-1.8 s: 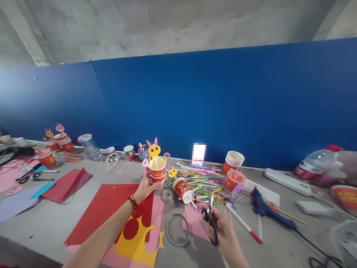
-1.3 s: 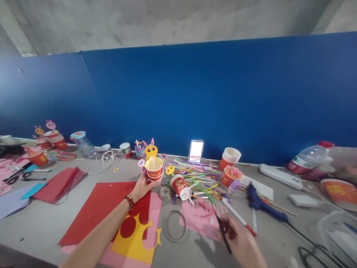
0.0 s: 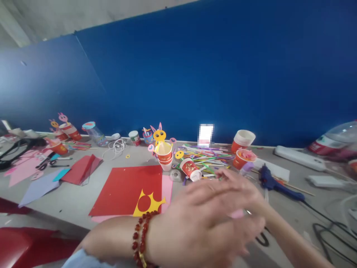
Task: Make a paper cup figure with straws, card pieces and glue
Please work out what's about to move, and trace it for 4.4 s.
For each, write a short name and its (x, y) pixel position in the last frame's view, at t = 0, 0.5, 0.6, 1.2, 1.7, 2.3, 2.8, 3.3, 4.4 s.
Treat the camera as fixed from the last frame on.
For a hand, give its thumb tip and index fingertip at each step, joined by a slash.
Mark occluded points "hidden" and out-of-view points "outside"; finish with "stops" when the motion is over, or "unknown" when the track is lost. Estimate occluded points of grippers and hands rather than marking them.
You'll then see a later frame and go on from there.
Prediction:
paper cup bunny with green straws: (190, 169) (195, 163) (199, 160) (190, 165) (183, 148) (167, 131) (162, 142) (161, 145) (163, 142)

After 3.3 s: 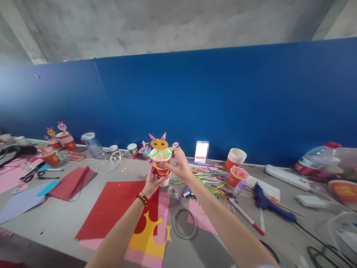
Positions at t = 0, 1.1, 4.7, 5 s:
paper cup bunny with yellow straw neck: (163, 176) (164, 175) (157, 163) (157, 163)
paper cup bunny with green straws: (161, 162) (163, 160) (154, 150) (154, 150)
left hand: (167, 175)/(160, 163) (168, 176)/(161, 163) (204, 230)/(206, 217) (204, 236)/(206, 221)

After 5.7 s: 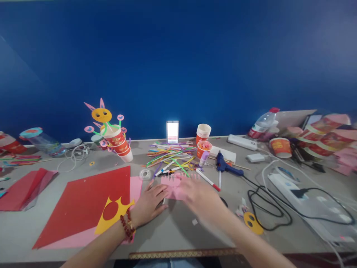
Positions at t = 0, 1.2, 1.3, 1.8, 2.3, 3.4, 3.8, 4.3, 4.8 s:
yellow card with circular cutouts: (113, 214) (113, 214) (113, 214) (113, 214) (113, 214) (153, 220) (142, 205) (141, 190) (165, 196)
large thin tape ring: hidden hidden hidden hidden (152, 192) (152, 192) (142, 190) (131, 187) (134, 189)
left hand: (166, 204)/(171, 192) (163, 201)/(169, 190) (164, 202)/(169, 190) (165, 201)/(166, 190) (127, 181)/(132, 176) (150, 209)/(148, 212) (137, 198)/(133, 203) (136, 187)/(135, 191) (159, 191)/(155, 180)

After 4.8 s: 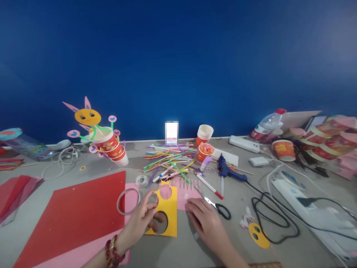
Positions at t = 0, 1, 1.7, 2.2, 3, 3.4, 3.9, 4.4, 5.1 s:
small clear tape roll: (142, 180) (142, 180) (141, 181) (169, 204) stops
left hand: (157, 205)/(153, 189) (163, 222)/(170, 204) (142, 186)/(140, 172) (169, 213)/(169, 186) (170, 210)/(169, 185) (169, 211)/(169, 187) (164, 215)/(169, 189) (168, 214)/(165, 186) (169, 210)/(166, 185)
right hand: (193, 211)/(185, 208) (188, 208)/(180, 203) (179, 211)/(170, 204) (180, 218)/(178, 193) stops

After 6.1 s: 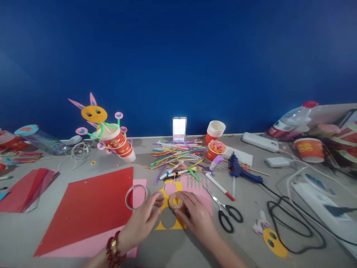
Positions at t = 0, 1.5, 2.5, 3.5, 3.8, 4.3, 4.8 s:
yellow card with circular cutouts: (170, 208) (170, 208) (178, 204) (174, 217) (174, 217) (173, 210) (173, 207)
small clear tape roll: (176, 201) (176, 203) (177, 206) (180, 209) (179, 206) stops
left hand: (158, 207)/(163, 194) (169, 197)/(168, 179) (170, 202)/(167, 181) (176, 204)/(172, 183) (175, 203)/(172, 183) (175, 202)/(167, 181) (176, 208)/(168, 185)
right hand: (178, 208)/(176, 195) (181, 208)/(176, 194) (178, 215)/(190, 185) (190, 207)/(190, 186) (189, 203)/(189, 188) (187, 205)/(184, 196) (187, 207)/(188, 200)

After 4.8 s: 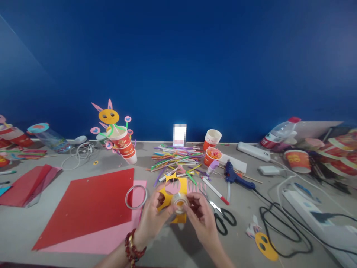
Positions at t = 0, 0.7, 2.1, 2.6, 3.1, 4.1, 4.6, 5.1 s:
yellow card with circular cutouts: (172, 203) (173, 211) (171, 210) (169, 225) (174, 225) (167, 211) (164, 209) (164, 210)
small clear tape roll: (180, 203) (178, 202) (192, 197) (173, 202) (179, 202) (183, 199) (181, 199) (179, 201)
left hand: (175, 204)/(167, 184) (174, 195)/(173, 187) (163, 194)/(168, 197) (164, 207)/(170, 207) (168, 204)/(172, 208) (163, 197)/(163, 190) (157, 192)/(159, 187) (128, 152)/(109, 144)
right hand: (185, 203)/(186, 198) (185, 199)/(184, 195) (194, 196)/(193, 190) (180, 199)/(179, 195) (184, 198)/(183, 197) (187, 195)/(186, 195) (184, 197)/(186, 196) (183, 199)/(183, 199)

